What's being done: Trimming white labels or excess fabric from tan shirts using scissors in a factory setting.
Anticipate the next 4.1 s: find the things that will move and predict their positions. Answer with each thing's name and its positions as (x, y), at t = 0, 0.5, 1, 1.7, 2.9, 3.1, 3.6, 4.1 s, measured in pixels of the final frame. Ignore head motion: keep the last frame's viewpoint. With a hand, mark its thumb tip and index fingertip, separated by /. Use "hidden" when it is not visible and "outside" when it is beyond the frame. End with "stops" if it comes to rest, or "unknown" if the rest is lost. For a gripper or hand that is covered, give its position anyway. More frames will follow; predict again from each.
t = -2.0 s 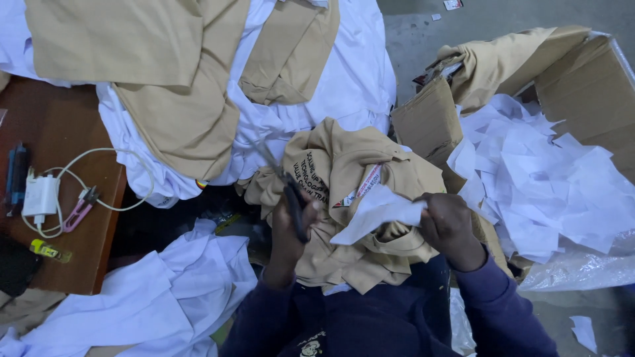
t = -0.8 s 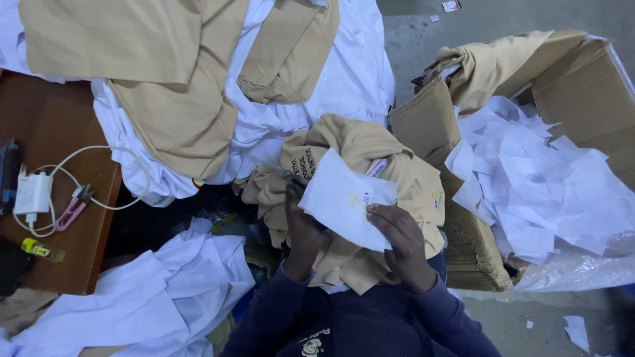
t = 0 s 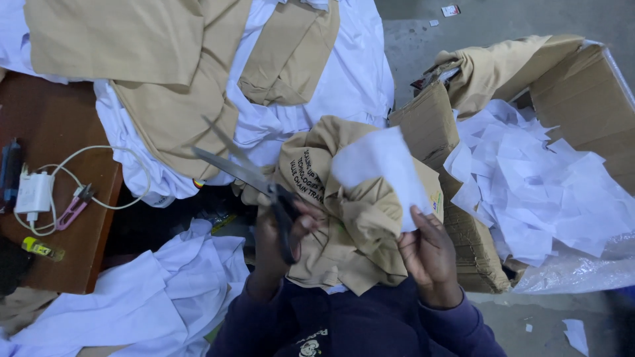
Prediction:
black-handled scissors: (272, 190) (329, 265) (335, 247) (338, 232) (313, 249) (314, 259) (331, 271) (332, 278)
tan shirt with black lettering: (347, 196) (345, 196) (340, 196) (335, 195) stops
white backing sheet with faint stitching: (385, 171) (365, 149) (354, 161) (357, 172) (360, 214) (371, 220) (390, 231) (397, 237)
left hand: (315, 217)/(311, 214) (324, 309)/(324, 310) (341, 282)/(339, 273) (344, 265)/(339, 251) (275, 268)/(276, 260) (293, 279)/(282, 270) (304, 304)/(304, 293) (315, 308)/(314, 289)
right hand: (413, 212)/(407, 208) (378, 182)/(374, 186) (358, 199)/(342, 209) (357, 217)/(350, 233) (394, 216)/(364, 208) (369, 226)/(366, 218) (386, 247)/(383, 222) (391, 252)/(392, 222)

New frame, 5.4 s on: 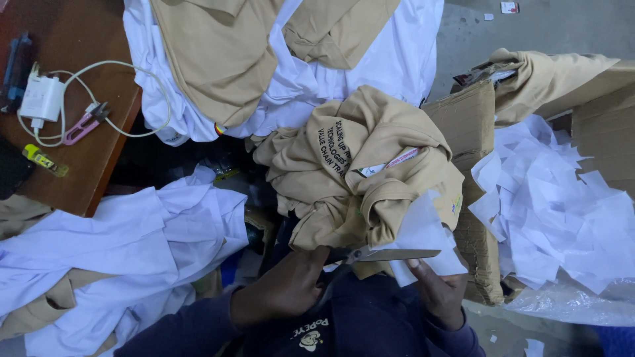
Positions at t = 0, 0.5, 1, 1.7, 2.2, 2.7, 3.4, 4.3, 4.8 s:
black-handled scissors: (357, 255) (361, 252) (345, 257) (351, 263) (358, 262) (363, 248) (431, 194) (394, 220) (363, 245)
white backing sheet with faint stitching: (423, 241) (413, 246) (415, 247) (418, 252) (415, 259) (389, 253) (399, 257) (403, 260) (438, 256)
left hand: (330, 283)/(334, 261) (336, 279)/(330, 267) (296, 266)/(306, 260) (326, 292)/(328, 272) (328, 285)/(330, 268) (349, 282)/(336, 267) (408, 226)/(406, 218) (398, 250)/(393, 242) (340, 277)/(344, 266)
right hand: (415, 259)/(420, 244) (403, 263)/(407, 243) (416, 243)/(426, 237) (407, 265)/(422, 232) (399, 270)/(410, 235) (381, 268)/(379, 260) (388, 250)/(381, 237) (386, 262)/(403, 275) (441, 260)/(424, 265)

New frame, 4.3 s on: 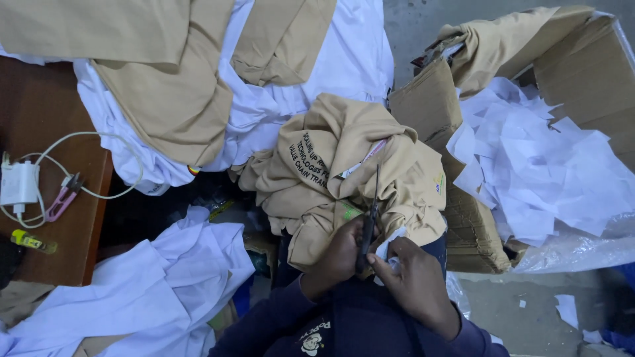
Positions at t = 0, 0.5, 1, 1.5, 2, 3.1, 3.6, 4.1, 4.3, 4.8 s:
black-handled scissors: (373, 213) (345, 245) (342, 275) (350, 268) (359, 242) (377, 177) (177, 234) outside outside (355, 168)
tan shirt with black lettering: (347, 178) (351, 178) (346, 179) (343, 176) (345, 179) (350, 187) (266, 229) outside (145, 331) (145, 331)
white backing sheet with faint stitching: (389, 250) (416, 239) (408, 238) (385, 259) (377, 256) (465, 240) hidden hidden hidden hidden
left hand: (384, 242)/(377, 234) (330, 282)/(333, 271) (312, 315)/(306, 308) (331, 296)/(333, 287) (345, 282)/(342, 272) (387, 238)/(375, 182) (189, 244)/(210, 232) outside outside (366, 201)/(342, 181)
right hand: (372, 256)/(394, 265) (418, 242)/(406, 250) (404, 239)/(399, 260) (383, 262)/(378, 272) (388, 260)/(385, 266) (411, 227)/(407, 211) (382, 195)/(372, 201) (416, 150)/(413, 153) (420, 172)/(434, 170) (430, 204)/(431, 204)

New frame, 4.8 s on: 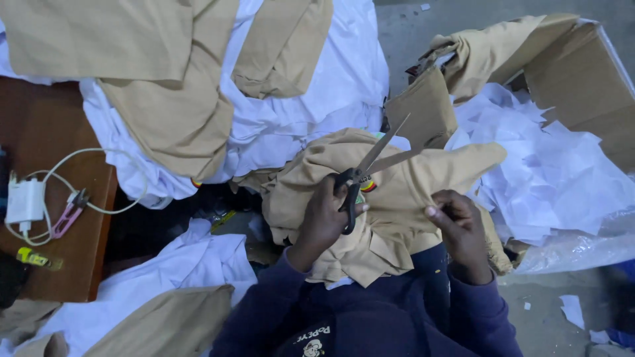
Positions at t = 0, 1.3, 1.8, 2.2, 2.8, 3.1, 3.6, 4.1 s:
black-handled scissors: (355, 176) (374, 190) (341, 188) (354, 193) (228, 194) (357, 199) (294, 189) (327, 186)
tan shirt with green logo and hang tag: (362, 203) (348, 193) (354, 200) (351, 200) (352, 202) (349, 199) (349, 202) (349, 204)
left hand: (367, 207)/(343, 189) (363, 218)/(358, 210) (371, 217)/(356, 207) (367, 218)/(357, 208) (276, 206)/(266, 204) (368, 215)/(356, 212) (324, 209)/(312, 199) (358, 209)/(346, 198)
right hand: (430, 208)/(430, 208) (418, 188)/(410, 190) (366, 225)/(381, 200) (398, 220)/(386, 201) (422, 167)/(391, 174) (383, 194)/(386, 202) (357, 228)/(366, 215) (440, 180)/(399, 151)

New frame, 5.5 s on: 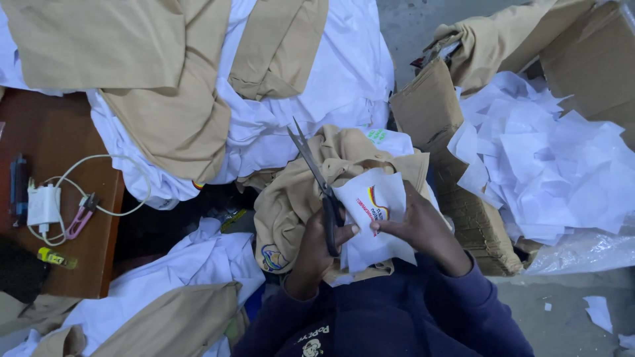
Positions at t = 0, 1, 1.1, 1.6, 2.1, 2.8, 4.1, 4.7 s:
black-handled scissors: (325, 188) (333, 165) (317, 155) (342, 242) (291, 303) (320, 274) stops
tan shirt with green logo and hang tag: (332, 203) (331, 202) (329, 199) (336, 197) (326, 193) (325, 194) (319, 191) (316, 194)
white backing sheet with red and yellow logo: (375, 218) (385, 209) (383, 213) (390, 217) (362, 204) (367, 213) stops
left hand: (361, 227)/(344, 215) (362, 199)/(351, 186) (352, 195)/(340, 180) (343, 278)/(342, 277) (273, 348)/(281, 335) (299, 320)/(300, 320) (316, 290)/(308, 291) (324, 291)/(315, 289)
right hand: (366, 225)/(387, 182) (375, 224)/(374, 218) (385, 223)/(377, 218) (393, 202)/(379, 202) (372, 189)/(362, 191) (379, 203)/(366, 199) (378, 219)/(367, 216) (380, 223)/(371, 223)

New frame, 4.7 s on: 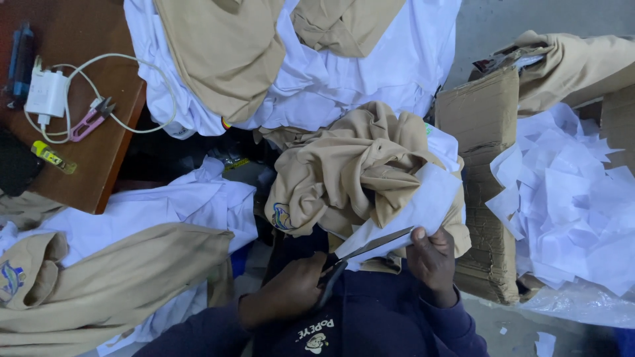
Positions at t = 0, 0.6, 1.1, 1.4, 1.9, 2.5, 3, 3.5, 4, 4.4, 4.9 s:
black-handled scissors: (337, 261) (361, 241) (383, 215) (416, 154) (351, 115) (374, 196) (354, 149) (342, 126) (363, 246) (383, 233) (394, 233)
tan shirt with green logo and hang tag: (357, 178) (361, 179) (360, 181) (384, 187) (396, 186) (393, 186) (382, 184) (384, 185) (396, 182) (389, 179) (390, 179)
white backing sheet with red and yellow logo: (407, 218) (400, 223) (404, 220) (397, 209) (408, 209) (460, 212) (442, 176) (454, 167) (472, 180) (466, 187) (462, 196)
left hand: (338, 279)/(327, 273) (352, 275)/(343, 262) (375, 253)/(376, 242) (414, 183)/(393, 158) (393, 150)/(383, 146) (409, 236)/(399, 227) (384, 180)/(377, 179) (369, 164)/(361, 158) (350, 281)/(348, 275) (368, 266)/(360, 259) (384, 261)/(374, 254)
right hand: (418, 229)/(408, 226) (406, 238)/(397, 239) (397, 238)/(395, 252) (505, 211)/(494, 211) (451, 239)/(426, 229) (493, 192)/(482, 186) (406, 216)/(427, 208) (424, 185)/(419, 197) (463, 189)/(452, 212) (457, 200)/(441, 213) (443, 224)/(431, 238)

